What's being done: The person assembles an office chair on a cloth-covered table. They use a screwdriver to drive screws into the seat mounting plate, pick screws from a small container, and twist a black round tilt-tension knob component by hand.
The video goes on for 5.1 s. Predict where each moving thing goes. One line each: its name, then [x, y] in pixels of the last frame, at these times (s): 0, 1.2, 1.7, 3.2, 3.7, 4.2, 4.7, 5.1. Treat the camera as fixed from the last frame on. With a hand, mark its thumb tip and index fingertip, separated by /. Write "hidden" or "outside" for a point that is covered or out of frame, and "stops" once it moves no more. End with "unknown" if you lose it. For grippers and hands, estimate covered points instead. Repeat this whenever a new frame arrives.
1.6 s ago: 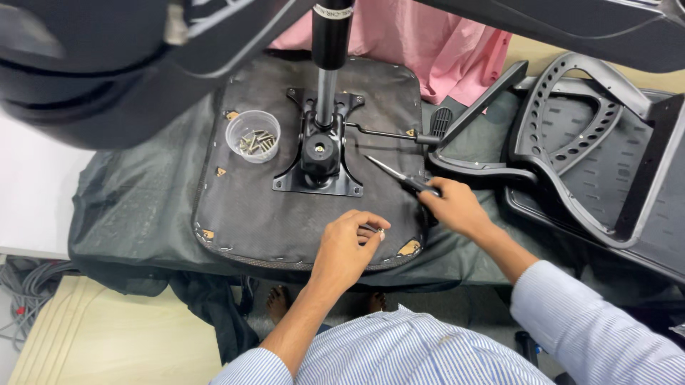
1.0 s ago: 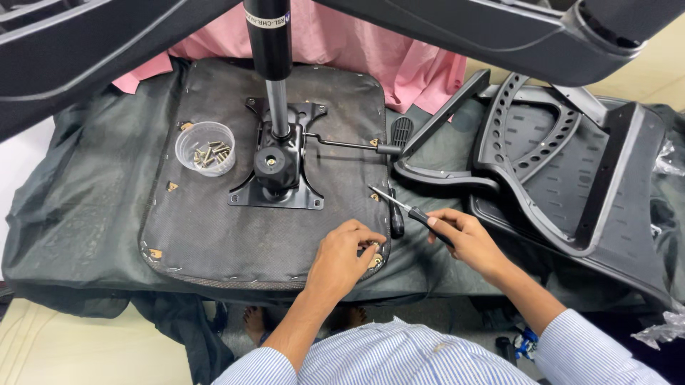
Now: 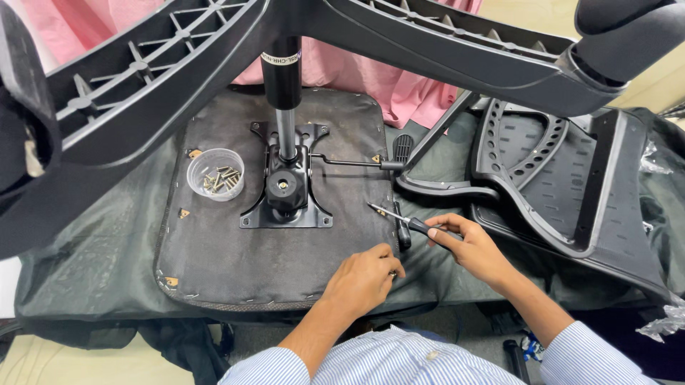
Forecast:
black-handled screwdriver: [412, 222] [451, 216] [461, 203] [466, 221] [473, 233] [454, 246] [450, 245] [448, 247]
left hand: [389, 277]/[398, 277] [394, 275]/[388, 268] [388, 266]/[385, 261] [393, 276]/[394, 266] [393, 277]/[394, 267] [395, 277]/[393, 268] [397, 279]/[391, 274] [398, 280]/[392, 273]
right hand: [432, 233]/[425, 225] [462, 213]/[470, 196] [475, 198]/[480, 184] [475, 218]/[477, 202] [483, 238]/[484, 218] [466, 249]/[466, 228] [460, 250]/[456, 227] [462, 254]/[460, 236]

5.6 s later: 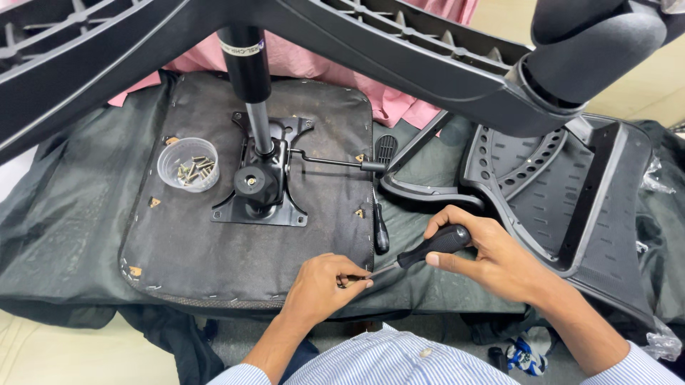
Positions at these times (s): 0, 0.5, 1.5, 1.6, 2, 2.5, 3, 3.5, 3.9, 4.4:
black-handled screwdriver: [418, 255] [418, 259] [398, 258] [397, 258] [396, 261] [384, 265] [393, 270] [387, 275] [390, 277] [392, 279]
left hand: [369, 284]/[366, 274] [370, 284]/[366, 275] [364, 284]/[363, 271] [363, 283]/[364, 270] [358, 284]/[363, 272] [358, 278]/[358, 237] [404, 285]/[390, 240] [398, 293]/[381, 244] [406, 291]/[386, 257] [404, 295]/[398, 263]
right hand: [429, 261]/[431, 242] [424, 272]/[423, 246] [410, 249]/[380, 257] [409, 253]/[382, 260] [381, 269]/[383, 256] [386, 268]/[368, 264] [381, 271]/[395, 258] [407, 282]/[391, 252] [399, 290]/[396, 262] [413, 288]/[390, 257]

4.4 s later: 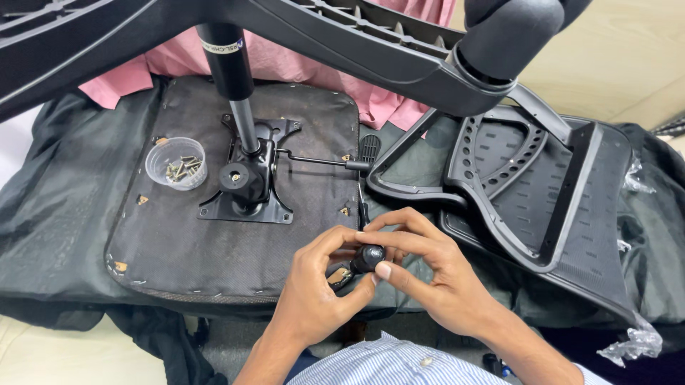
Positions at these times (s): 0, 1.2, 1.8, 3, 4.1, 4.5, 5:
black-handled screwdriver: [362, 262] [381, 238] [370, 244] [358, 233] [362, 238] stops
left hand: [373, 278]/[369, 248] [389, 254]/[388, 222] [381, 260]/[368, 229] [368, 246]/[359, 221] [369, 252]/[360, 225] [372, 264]/[368, 231] [374, 255]/[363, 227]
right hand: [381, 270]/[361, 241] [386, 247]/[377, 219] [375, 255]/[374, 231] [371, 236]/[355, 222] [370, 242]/[370, 221] [359, 249]/[378, 229] [374, 244]/[360, 222]

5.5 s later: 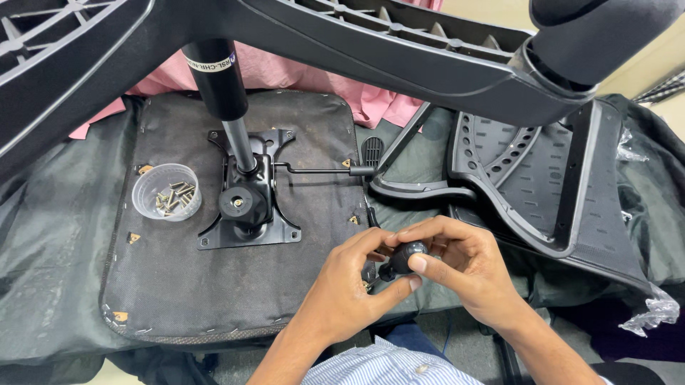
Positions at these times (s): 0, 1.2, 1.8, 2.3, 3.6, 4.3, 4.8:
left hand: [417, 285]/[405, 249] [410, 288]/[403, 257] [419, 287]/[401, 249] [408, 286]/[398, 251] [400, 283]/[395, 252] [398, 282]/[388, 253] [398, 285]/[391, 263]
right hand: [415, 261]/[403, 241] [420, 278]/[402, 245] [417, 274]/[412, 247] [421, 278]/[403, 244] [421, 265]/[398, 243] [419, 265]/[397, 241] [413, 264]/[417, 246]

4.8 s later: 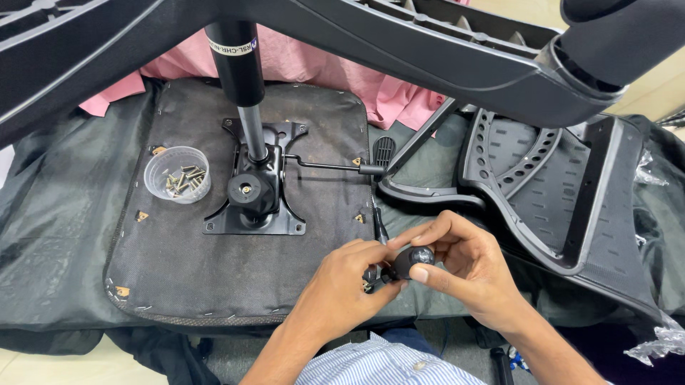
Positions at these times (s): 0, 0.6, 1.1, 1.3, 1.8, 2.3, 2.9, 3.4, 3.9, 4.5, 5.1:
black-handled screwdriver: [404, 265] [404, 265] [403, 266] [399, 264] [399, 261] [390, 259] [404, 262] [384, 272] [386, 281] [396, 259] [410, 253]
left hand: [400, 287]/[395, 265] [367, 294]/[372, 283] [370, 290]/[374, 277] [369, 291]/[375, 278] [372, 293]/[372, 278] [370, 293]/[369, 281] [375, 295]/[369, 283] [374, 294]/[365, 282] [376, 289]/[367, 280] [368, 284]/[377, 256] [432, 252]/[437, 241]
right hand: [418, 268]/[423, 250] [418, 254]/[411, 260] [429, 252]/[409, 256] [418, 249]/[410, 249] [397, 259]/[390, 253] [401, 244]/[392, 242] [407, 250]/[409, 248] [398, 262]/[394, 256] [380, 298]/[396, 267] [393, 244]/[388, 251] [389, 289]/[383, 261]

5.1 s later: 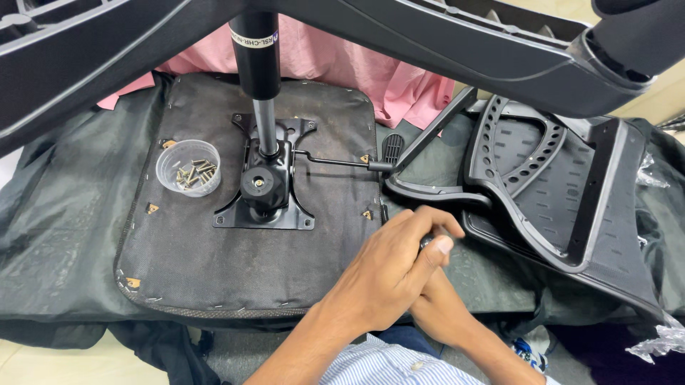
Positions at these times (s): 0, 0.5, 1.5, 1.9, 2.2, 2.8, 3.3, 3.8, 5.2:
black-handled screwdriver: [417, 248] [424, 251] [425, 252] [415, 248] [418, 259] [414, 261] [418, 267] [405, 270] [406, 250]
left hand: [444, 245]/[448, 235] [465, 246]/[453, 241] [427, 199]/[441, 260] [412, 214]/[428, 249] [414, 223]/[425, 255] [411, 267]/[410, 241] [407, 249]/[417, 255] [400, 249]/[403, 274] [425, 257]/[408, 232]
right hand: [394, 284]/[388, 257] [385, 286]/[384, 257] [431, 246]/[421, 226] [430, 244]/[403, 221] [430, 279]/[401, 240] [397, 276]/[418, 252] [419, 239]/[442, 285] [423, 241]/[440, 263] [406, 275]/[393, 239]

